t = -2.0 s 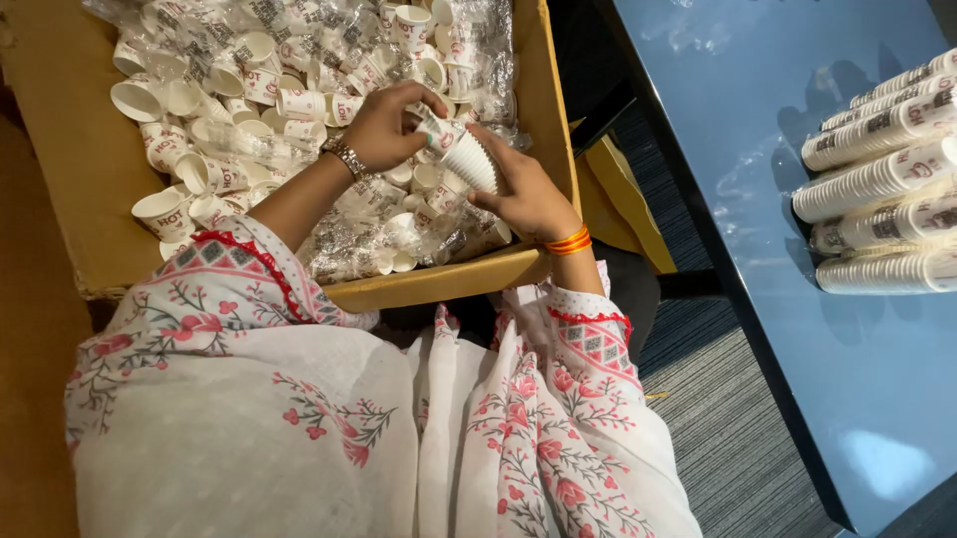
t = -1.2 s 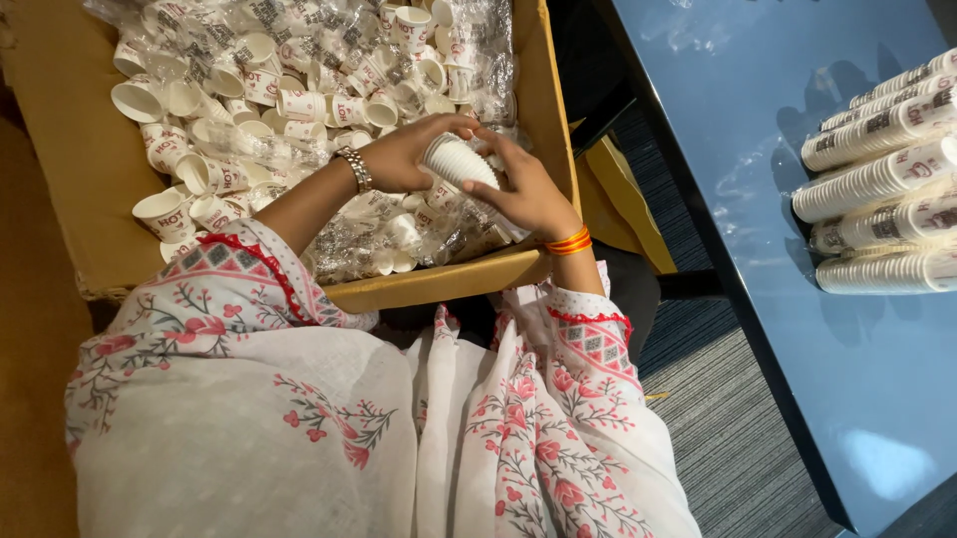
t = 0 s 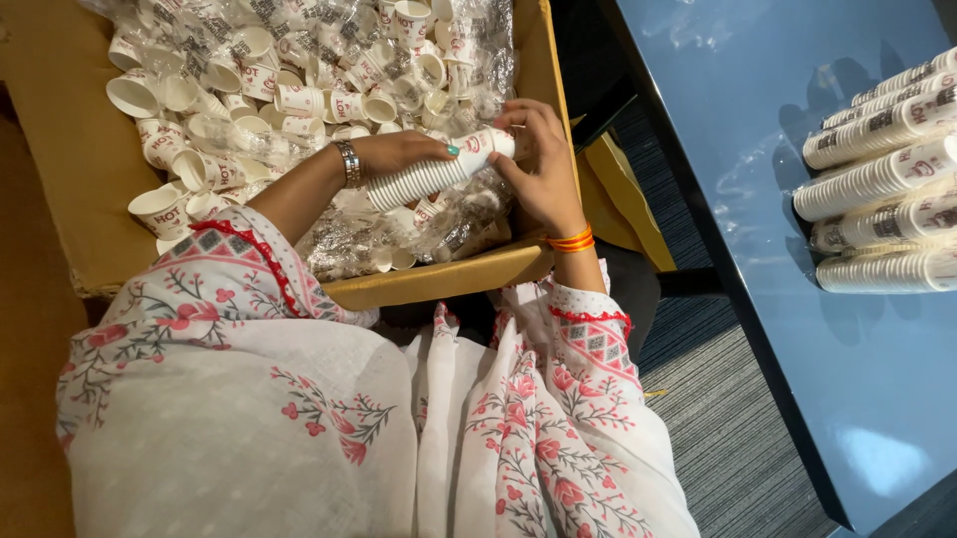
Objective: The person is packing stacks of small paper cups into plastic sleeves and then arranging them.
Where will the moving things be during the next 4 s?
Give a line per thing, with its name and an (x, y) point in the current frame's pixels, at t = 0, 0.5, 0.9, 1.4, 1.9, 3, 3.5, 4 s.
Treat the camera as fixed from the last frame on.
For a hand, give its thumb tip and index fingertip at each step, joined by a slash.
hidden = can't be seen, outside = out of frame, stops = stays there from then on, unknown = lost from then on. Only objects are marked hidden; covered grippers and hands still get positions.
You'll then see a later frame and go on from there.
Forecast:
tall stack of white paper cups: (438, 172) (472, 135) (513, 131) (627, 166) (808, 308) (848, 327) (848, 327) (811, 316)
clear plastic sleeve: hidden hidden hidden hidden (830, 315) (905, 481) (950, 309) (815, 313)
left hand: (449, 153)/(442, 179) (465, 131)/(485, 121) (466, 123)/(472, 87) (414, 107)/(427, 71) (762, 275)/(819, 273) (875, 387)/(885, 385) (874, 273)/(855, 289) (780, 287)/(766, 283)
right hand: (494, 157)/(502, 126) (464, 208)/(480, 114) (481, 192)/(498, 134) (557, 193)/(602, 139) (756, 307)/(812, 309) (831, 378)/(815, 351) (912, 336)/(876, 344) (781, 336)/(779, 342)

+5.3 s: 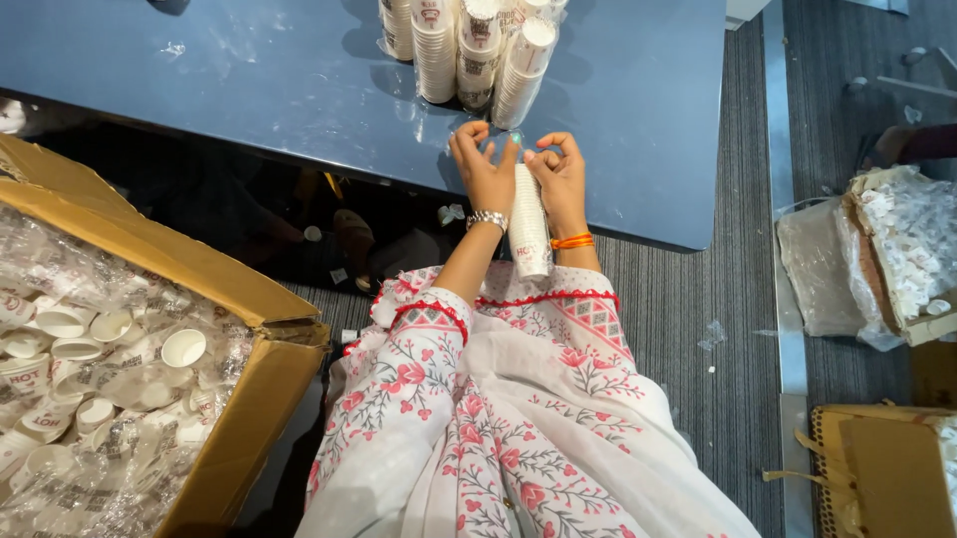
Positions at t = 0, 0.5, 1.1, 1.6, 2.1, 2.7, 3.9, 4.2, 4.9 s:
tall stack of white paper cups: (528, 221) (526, 220) (559, 139) (185, 342) stops
clear plastic sleeve: (528, 221) (525, 220) (559, 144) (185, 342) stops
stack of small white paper cups: hidden hidden hidden hidden (164, 415) (119, 415) (177, 370) (164, 365) (171, 371)
left hand: (515, 133)/(486, 129) (513, 152)/(495, 139) (460, 212)/(432, 170) outside (205, 440)/(169, 405) (136, 421)/(131, 407) (250, 405)/(256, 384) (215, 423)/(177, 394) (213, 398)/(166, 355)
right hand: (527, 152)/(540, 143) (530, 164)/(534, 153) (530, 155)/(556, 141) (502, 190)/(505, 186) (154, 408)/(137, 404) (124, 450)/(44, 429) (186, 382)/(153, 365) (179, 389)/(149, 364) (182, 393)/(150, 368)

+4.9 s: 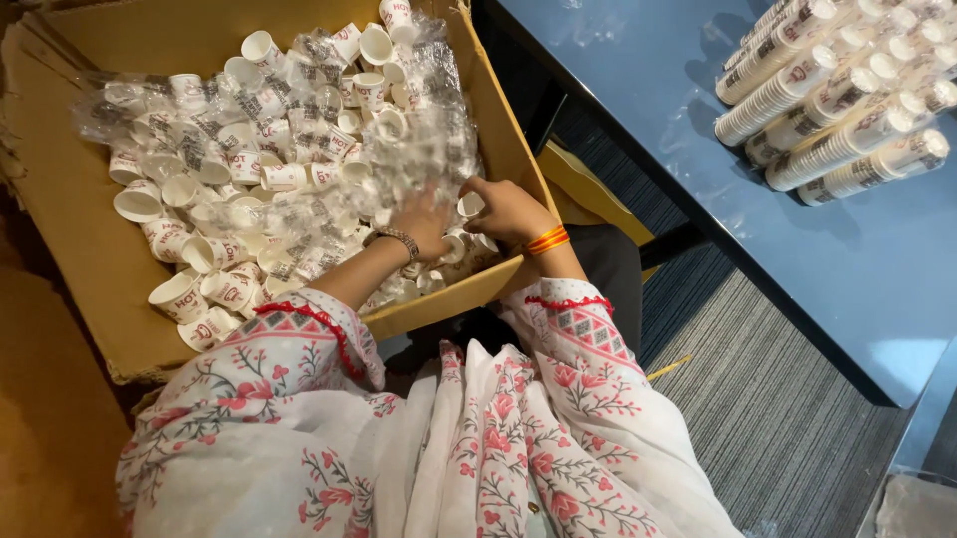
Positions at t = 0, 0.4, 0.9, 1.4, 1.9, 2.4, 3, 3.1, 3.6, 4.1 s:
stack of small white paper cups: (471, 206) (456, 218) (453, 205) (452, 225) (450, 217) (446, 221) (435, 215) (425, 207) (428, 216) (424, 224)
left hand: (450, 246)/(444, 195) (437, 271)/(431, 259) (410, 209)/(410, 173) (444, 233)/(444, 232) (396, 276)/(403, 262) (405, 274)/(418, 249) (410, 207)/(408, 208) (413, 203)/(412, 202) (405, 261)/(393, 255) (398, 311)/(398, 290)
right hand: (465, 225)/(460, 195) (456, 237)/(448, 205) (446, 228)/(445, 172) (443, 244)/(431, 185) (441, 237)/(440, 206) (440, 242)/(438, 210) (444, 243)/(429, 181) (421, 236)/(415, 158) (428, 224)/(427, 194) (435, 247)/(418, 212)

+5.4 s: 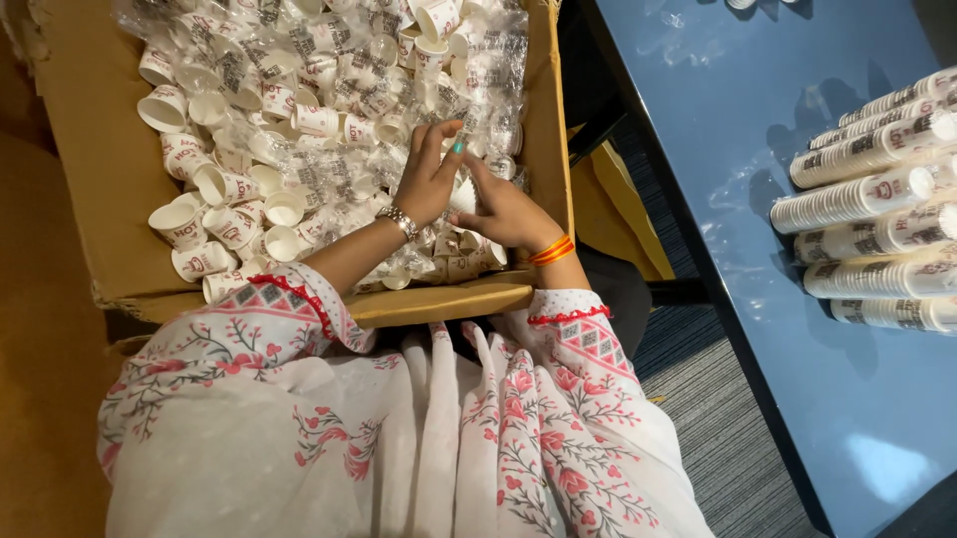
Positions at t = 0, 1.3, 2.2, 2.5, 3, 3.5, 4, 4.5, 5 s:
stack of small white paper cups: (464, 194) (465, 190) (464, 180) (472, 164) (470, 179) (464, 181) (483, 158) (530, 139) (771, 255)
small printed paper cup: hidden hidden (420, 132) (468, 159) hidden hidden hidden hidden hidden
left hand: (457, 153)/(457, 126) (332, 134)/(333, 122) (410, 137)/(406, 131) (452, 169)/(459, 162) (381, 173)/(398, 145) (374, 158)/(364, 128) (473, 134)/(465, 131) (541, 251)/(532, 242) (532, 392)/(546, 391)
right hand: (454, 221)/(462, 150) (459, 213)/(457, 167) (458, 205)/(460, 148) (461, 195)/(475, 114) (460, 210)/(465, 142) (459, 213)/(460, 145) (466, 190)/(498, 116) (498, 155)/(537, 99) (732, 248)/(814, 213)

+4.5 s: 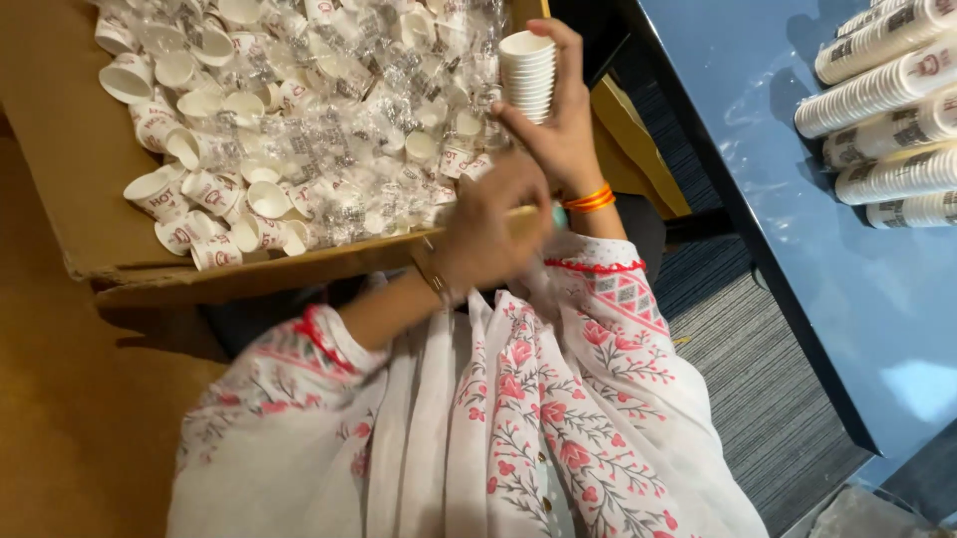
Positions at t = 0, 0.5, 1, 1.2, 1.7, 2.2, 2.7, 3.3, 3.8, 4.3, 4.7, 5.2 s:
stack of small white paper cups: (528, 78) (817, 193) (719, 226) (577, 120) (493, 131) (509, 134) (500, 126) (528, 131) (516, 133) (509, 133) stops
small printed paper cup: hidden hidden hidden hidden hidden (464, 83) (494, 102) hidden hidden hidden hidden hidden
left hand: (549, 211)/(538, 202) (548, 357)/(563, 355) (557, 291)/(579, 276) (480, 138)/(487, 129) (471, 192)/(475, 188) (466, 100)/(443, 109) (490, 105)/(478, 115) (504, 221)/(503, 205) (460, 103)/(454, 102) (501, 108)/(510, 114) (416, 104)/(408, 83) (463, 153)/(479, 120)
right hand: (491, 102)/(533, 27) (770, 188)/(872, 139) (684, 244)/(748, 153) (541, 137)/(585, 28) (489, 158)/(491, 86) (495, 160)/(513, 85) (491, 172)/(518, 70) (503, 136)/(538, 77) (494, 148)/(524, 90) (490, 156)/(519, 75) (488, 149)/(514, 87) (488, 152)/(514, 85)

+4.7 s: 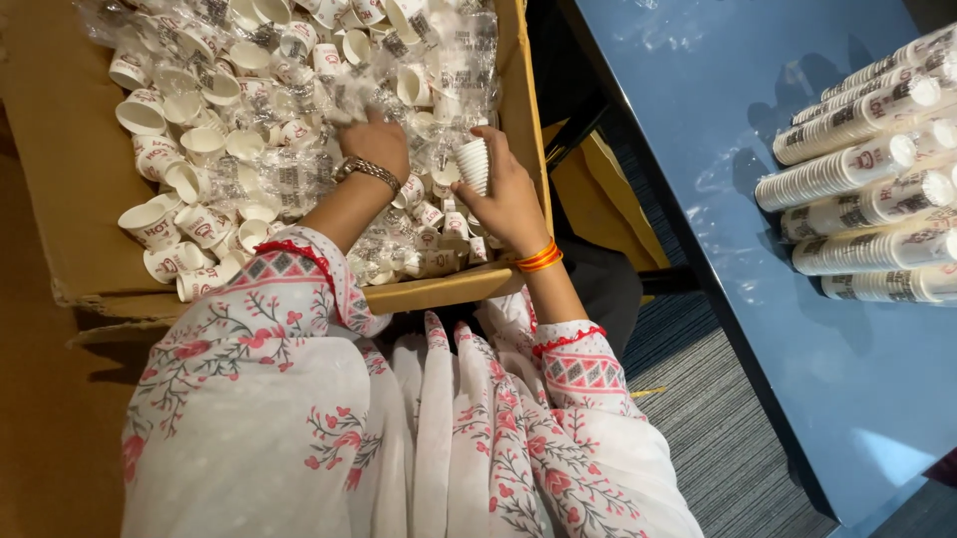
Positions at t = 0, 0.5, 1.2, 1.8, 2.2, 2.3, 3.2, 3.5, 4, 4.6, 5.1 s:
stack of small white paper cups: (474, 169) (472, 172) (464, 178) (467, 182) (463, 178) (467, 173) (487, 168) (495, 162) (604, 260) (809, 361) (832, 343)
left hand: (392, 143)/(385, 124) (438, 188)/(454, 159) (423, 209)/(416, 177) (427, 167)/(421, 145) (455, 155)/(459, 139) (454, 126)/(457, 123) (469, 114)/(481, 130) (456, 190)/(462, 170) (532, 168)/(532, 152) (792, 302)/(781, 310) (768, 341)/(781, 318)
right hand: (454, 184)/(477, 129) (453, 186)/(477, 127) (450, 200)/(463, 140) (453, 207)/(467, 143) (445, 209)/(460, 128) (446, 202)/(461, 126) (463, 185)/(496, 119) (469, 178)/(507, 113) (575, 286)/(625, 202) (885, 393)/(845, 339) (867, 373)/(837, 344)

